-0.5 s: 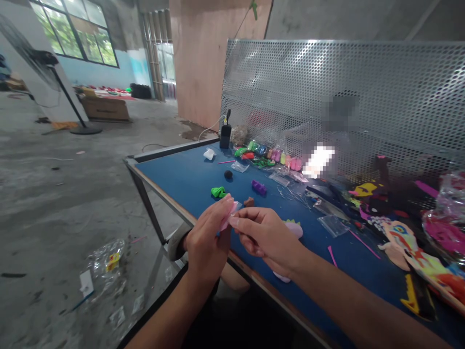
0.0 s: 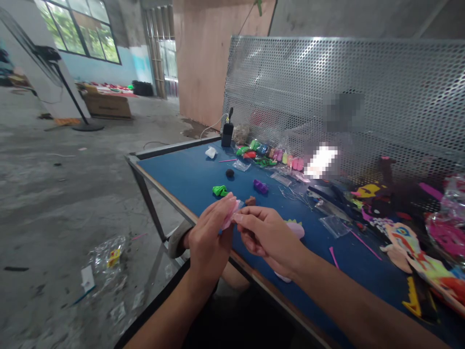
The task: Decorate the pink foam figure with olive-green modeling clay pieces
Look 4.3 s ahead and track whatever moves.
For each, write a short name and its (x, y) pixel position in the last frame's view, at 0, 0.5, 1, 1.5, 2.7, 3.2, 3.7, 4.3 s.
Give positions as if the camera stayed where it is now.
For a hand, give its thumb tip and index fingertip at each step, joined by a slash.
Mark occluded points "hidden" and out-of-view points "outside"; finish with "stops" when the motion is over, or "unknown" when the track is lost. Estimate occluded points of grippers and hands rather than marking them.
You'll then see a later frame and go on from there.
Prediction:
pink clay in clear plastic bag: (232, 214) (234, 212) (236, 203) (236, 203) (232, 211) (232, 210) (224, 211) (221, 229)
left hand: (230, 218)/(237, 201) (229, 223)/(243, 203) (231, 224)/(236, 220) (229, 224)/(232, 227) (229, 228)/(232, 231) (229, 227)/(227, 240) (216, 226)/(214, 241) (224, 228)/(220, 231)
right hand: (232, 215)/(240, 229) (238, 216)/(243, 230) (240, 216)/(243, 234) (238, 225)/(243, 240) (239, 223)/(247, 238) (239, 224)/(248, 241) (242, 223)/(250, 238) (235, 227)/(234, 230)

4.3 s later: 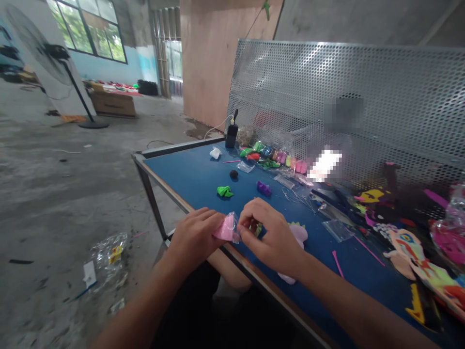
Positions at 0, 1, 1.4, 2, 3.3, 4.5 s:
pink clay in clear plastic bag: (227, 229) (231, 227) (233, 231) (234, 229) (224, 224) (197, 175)
small pink clay strip: hidden hidden hidden hidden (245, 213) (318, 222)
left hand: (230, 228)/(225, 230) (233, 227)/(223, 238) (235, 230)/(226, 237) (234, 230)/(225, 238) (238, 215)/(243, 218) (298, 231)/(305, 224)
right hand: (242, 227)/(240, 230) (239, 220)/(234, 227) (235, 227)/(234, 229) (242, 218)/(235, 210) (245, 208)/(248, 210) (320, 218)/(318, 221)

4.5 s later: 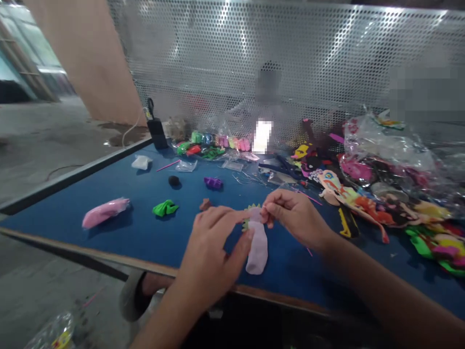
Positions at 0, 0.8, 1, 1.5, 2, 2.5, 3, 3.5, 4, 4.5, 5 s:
small pink clay strip: (263, 207) (282, 240) (286, 248) (296, 265) (291, 273) (290, 267) (289, 267) (286, 264) (289, 264) (254, 219) (254, 220)
left hand: (247, 230)/(252, 218) (249, 245)/(254, 242) (246, 249)/(251, 244) (244, 259)/(249, 253) (245, 260)/(250, 253) (247, 260)/(252, 252) (247, 258)/(251, 251) (246, 257)/(250, 252) (243, 258)/(248, 253) (243, 259)/(250, 255) (244, 262)/(251, 257)
right hand: (263, 203)/(263, 205) (275, 210)/(273, 206) (278, 207)/(279, 205) (299, 283)/(292, 263) (294, 310)/(285, 270) (293, 305)/(285, 267) (310, 270)/(301, 252) (293, 258)/(289, 263) (293, 261)/(290, 264) (259, 217)/(255, 218) (256, 218)/(253, 220)

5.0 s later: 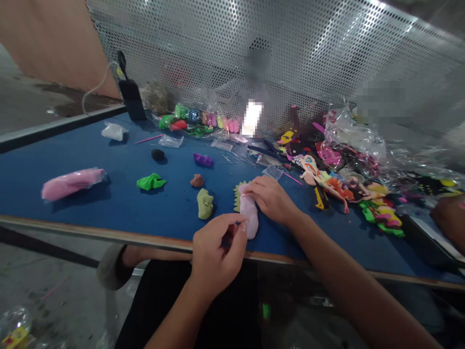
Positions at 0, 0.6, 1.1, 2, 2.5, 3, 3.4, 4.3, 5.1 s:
left hand: (241, 227)/(247, 222) (240, 221)/(245, 218) (239, 202)/(238, 198) (244, 209)/(242, 197) (247, 211)/(247, 198) (249, 212)/(245, 198) (251, 213)/(248, 197) (233, 208)/(235, 203) (231, 213)/(233, 210)
right hand: (247, 193)/(243, 195) (246, 194)/(243, 195) (248, 193)/(243, 191) (254, 193)/(247, 194) (258, 195)/(250, 194) (258, 196)/(249, 196) (259, 197)/(250, 192) (264, 193)/(258, 189) (261, 196)/(256, 196)

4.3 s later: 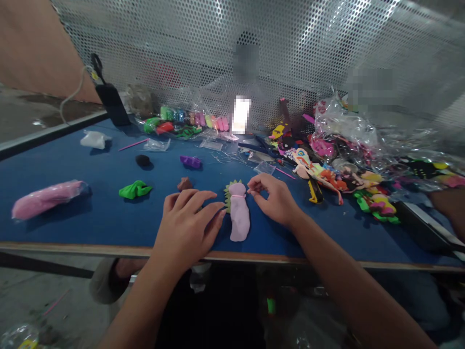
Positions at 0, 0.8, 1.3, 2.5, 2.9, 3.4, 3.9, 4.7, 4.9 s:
pale pink figure with green spikes: (238, 211) (238, 211) (238, 211) (226, 214) (209, 230) (206, 226) (213, 231) (214, 230) (217, 230)
small pink clay strip: (238, 195) (237, 196) (237, 196) hidden (204, 211) (211, 214) (217, 211) (213, 217) (215, 216)
left hand: (221, 212)/(223, 206) (219, 217)/(222, 214) (219, 217)/(222, 215) (215, 208)/(211, 177) (190, 188)/(204, 203) (205, 191)/(212, 187) (211, 210)/(201, 179) (206, 217)/(187, 174) (204, 219)/(187, 173)
right hand: (254, 193)/(248, 189) (252, 195)/(246, 197) (252, 198)/(245, 201) (224, 196)/(229, 164) (220, 206)/(222, 208) (214, 219)/(215, 225) (221, 215)/(220, 226) (219, 218)/(216, 226) (218, 219)/(219, 225)

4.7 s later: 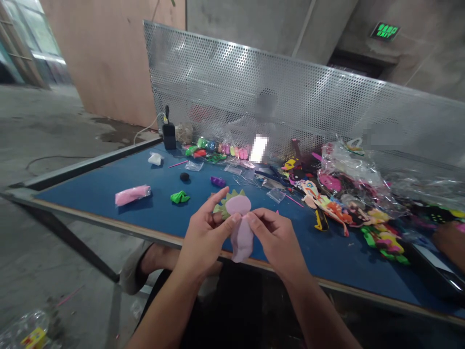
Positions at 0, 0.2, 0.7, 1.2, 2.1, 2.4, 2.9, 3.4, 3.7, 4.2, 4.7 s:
pale pink figure with green spikes: (240, 226) (242, 226) (246, 219) (231, 214) (236, 222) (240, 224) (236, 224) (232, 222) (240, 214) (251, 215) (253, 223)
left hand: (240, 214)/(227, 188) (240, 214)/(227, 187) (234, 218)/(223, 196) (235, 224)/(235, 219) (225, 216)/(234, 226) (226, 218)/(230, 233) (223, 217)/(229, 228) (230, 214)/(232, 211) (237, 210)/(238, 204) (245, 223)/(236, 209) (221, 225)/(217, 221)
right hand: (247, 216)/(243, 223) (247, 216)/(245, 222) (252, 216)/(251, 221) (246, 235)/(238, 226) (231, 217)/(233, 215) (236, 218)/(239, 217) (233, 218)/(235, 215) (232, 216)/(229, 210) (241, 202)/(238, 198) (251, 200)/(249, 203) (256, 198)/(260, 201)

